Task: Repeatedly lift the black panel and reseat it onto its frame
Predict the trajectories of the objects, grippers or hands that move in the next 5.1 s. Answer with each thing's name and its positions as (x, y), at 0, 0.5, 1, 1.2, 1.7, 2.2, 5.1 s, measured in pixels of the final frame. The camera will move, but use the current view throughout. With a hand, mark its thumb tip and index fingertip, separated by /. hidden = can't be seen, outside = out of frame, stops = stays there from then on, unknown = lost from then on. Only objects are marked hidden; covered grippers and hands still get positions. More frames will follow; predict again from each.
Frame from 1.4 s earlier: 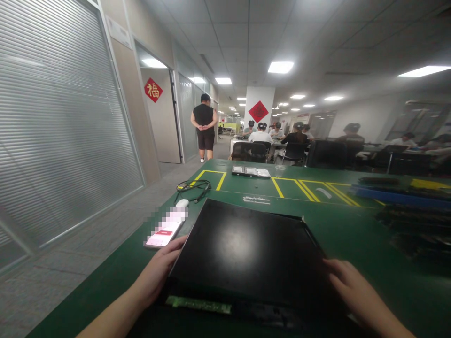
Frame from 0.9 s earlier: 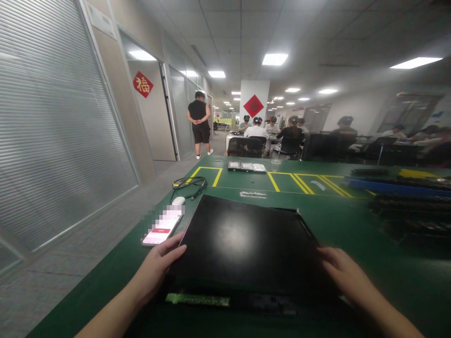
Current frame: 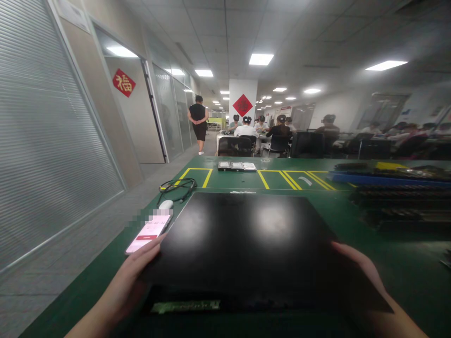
black flat display panel: (255, 241) hidden hidden hidden (333, 220) (325, 220) hidden
left hand: (163, 241)/(173, 234) (179, 260)/(191, 249) (183, 272)/(195, 256) (183, 272)/(194, 257) (181, 272)/(193, 260) (182, 274)/(194, 262) unknown

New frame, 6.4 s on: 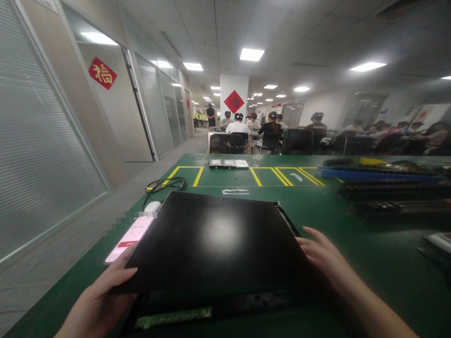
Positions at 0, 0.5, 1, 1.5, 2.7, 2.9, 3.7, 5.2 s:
black flat display panel: (218, 240) (224, 237) (228, 241) (226, 243) (230, 240) (230, 242) (231, 242) (232, 246)
left hand: (142, 263)/(146, 236) (154, 258)/(157, 236) (161, 260)/(164, 239) (162, 262)/(163, 239) (164, 259)/(167, 238) (165, 259)/(168, 240) (167, 257)/(171, 241) (165, 262)/(169, 242)
right hand: (301, 242)/(301, 229) (302, 242)/(299, 231) (303, 241)/(302, 235) (301, 241)/(299, 239) (301, 245)/(299, 240) stops

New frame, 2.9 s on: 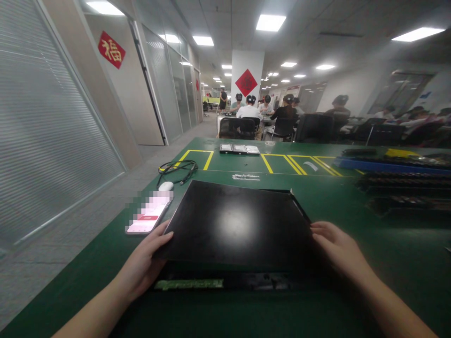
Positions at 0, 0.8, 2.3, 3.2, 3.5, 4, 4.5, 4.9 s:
left hand: (179, 234)/(181, 217) (182, 232)/(184, 218) (179, 236)/(182, 219) (184, 246)/(183, 232) (184, 246)/(183, 231) (180, 264)/(188, 236) (178, 269)/(190, 238) (177, 270)/(191, 240)

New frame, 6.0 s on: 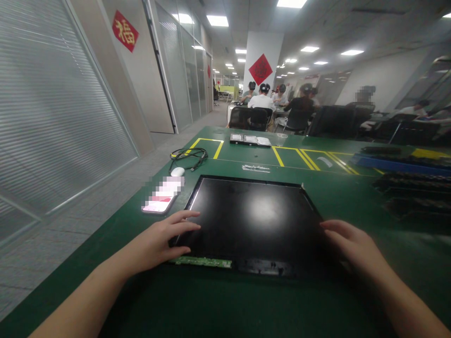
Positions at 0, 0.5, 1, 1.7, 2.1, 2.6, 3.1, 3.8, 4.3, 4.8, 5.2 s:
left hand: (185, 247)/(201, 231) (188, 246)/(200, 229) (185, 226)/(190, 217) (184, 228)/(191, 218) (183, 228)/(190, 217) (182, 229)/(188, 216) (181, 228)/(188, 217) (181, 227)/(188, 216) (182, 228)/(189, 216) (181, 228)/(189, 216) (183, 224)/(185, 209)
right hand: (325, 229)/(321, 227) (326, 230)/(321, 227) (325, 230)/(321, 223) (330, 231)/(324, 222) (328, 234)/(322, 225) (333, 241)/(320, 225) unknown

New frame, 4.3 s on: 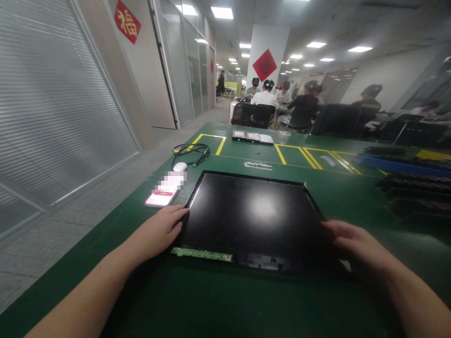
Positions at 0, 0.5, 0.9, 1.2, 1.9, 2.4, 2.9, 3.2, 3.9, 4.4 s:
left hand: (183, 222)/(191, 211) (183, 222)/(190, 210) (185, 219)/(187, 204) (185, 219)/(187, 207) (182, 211)/(188, 201) (186, 214)/(189, 199) (187, 213)/(183, 194) (191, 214)/(191, 199) (186, 208)/(190, 204) (197, 214)/(196, 203)
right hand: (334, 242)/(319, 225) (331, 238)/(321, 224) (330, 235)/(321, 224) (328, 235)/(320, 224) (328, 234)/(321, 224) (329, 234)/(321, 224) (329, 233)/(321, 226) (329, 234)/(320, 225) (327, 232)/(316, 225) (323, 232)/(316, 225)

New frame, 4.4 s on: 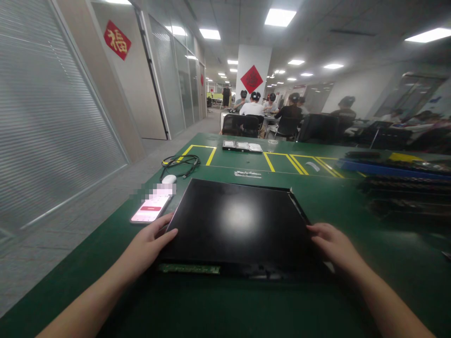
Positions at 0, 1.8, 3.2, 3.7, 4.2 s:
black flat display panel: (240, 222) (248, 208) hidden hidden (334, 208)
left hand: (185, 228)/(184, 217) (167, 216)/(170, 197) (184, 246)/(194, 229) (199, 246)/(205, 234) (193, 238)/(200, 230)

